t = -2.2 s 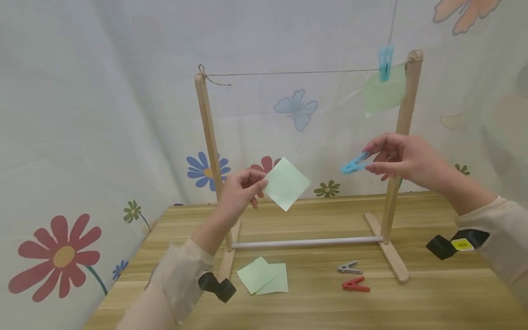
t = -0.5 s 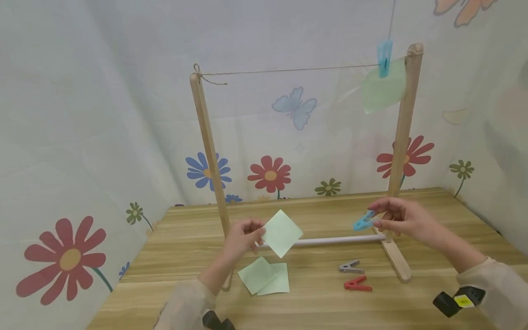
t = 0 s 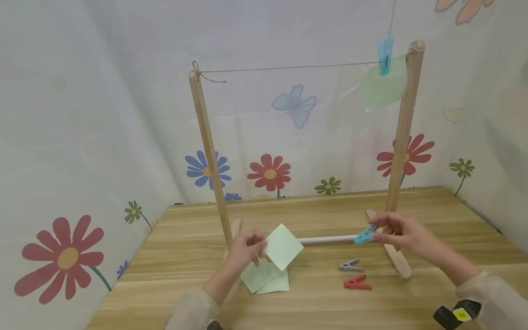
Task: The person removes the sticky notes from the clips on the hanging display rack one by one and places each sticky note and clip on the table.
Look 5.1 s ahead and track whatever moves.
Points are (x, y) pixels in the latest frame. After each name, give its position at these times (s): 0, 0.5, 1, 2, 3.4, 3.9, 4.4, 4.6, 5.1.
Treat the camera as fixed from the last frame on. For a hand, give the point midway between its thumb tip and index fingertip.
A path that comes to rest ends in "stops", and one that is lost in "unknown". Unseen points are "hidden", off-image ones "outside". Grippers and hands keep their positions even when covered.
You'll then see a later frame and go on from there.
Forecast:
light green sticky note: (282, 247) (280, 256) (277, 258) (276, 260) (275, 265) stops
blue clothespin: (366, 235) (365, 248) (366, 253) (367, 254) (365, 259) stops
left hand: (262, 239) (261, 247) (258, 250) (257, 254) (256, 256) (256, 253) (263, 247) (265, 242) (269, 225)
right hand: (365, 229) (365, 241) (366, 247) (366, 252) (364, 259) (365, 256) (367, 243) (367, 236) (367, 214)

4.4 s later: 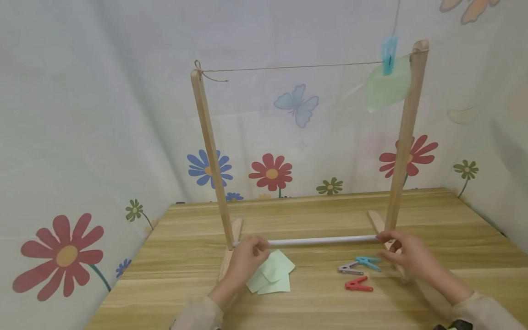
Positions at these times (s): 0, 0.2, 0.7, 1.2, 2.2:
left hand: (264, 247) (266, 242) (270, 225) (281, 199) (323, 152)
right hand: (369, 244) (368, 238) (369, 216) (371, 190) (388, 97)

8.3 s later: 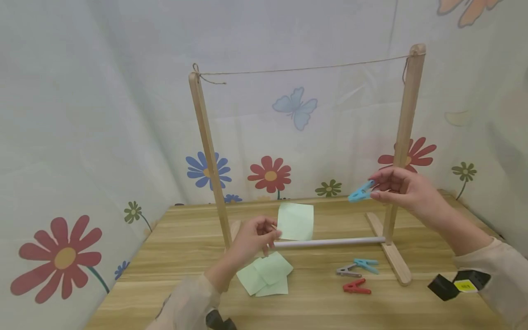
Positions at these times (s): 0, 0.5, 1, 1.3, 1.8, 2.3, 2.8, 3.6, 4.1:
light green sticky note: (295, 222) (285, 234) (278, 245) (274, 251) (269, 257) (267, 260) stops
blue clothespin: (362, 192) (361, 221) (360, 243) (363, 255) (371, 263) (372, 267) (372, 269) (370, 272) (370, 276)
left hand: (276, 228) (267, 241) (261, 250) (258, 255) (253, 261) (251, 264) (250, 264) (248, 260) (248, 260)
right hand: (363, 189) (361, 216) (360, 237) (363, 247) (370, 256) (371, 261) (371, 264) (369, 273) (368, 277)

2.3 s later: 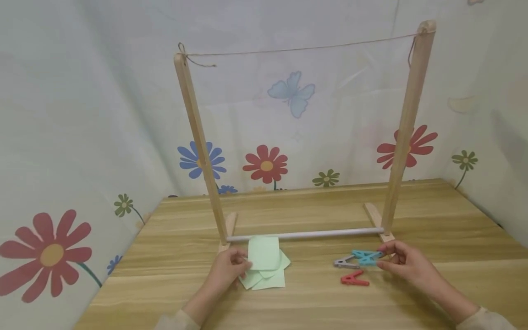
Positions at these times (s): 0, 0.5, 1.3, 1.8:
right hand: (369, 254) (369, 257) (367, 266) (366, 270)

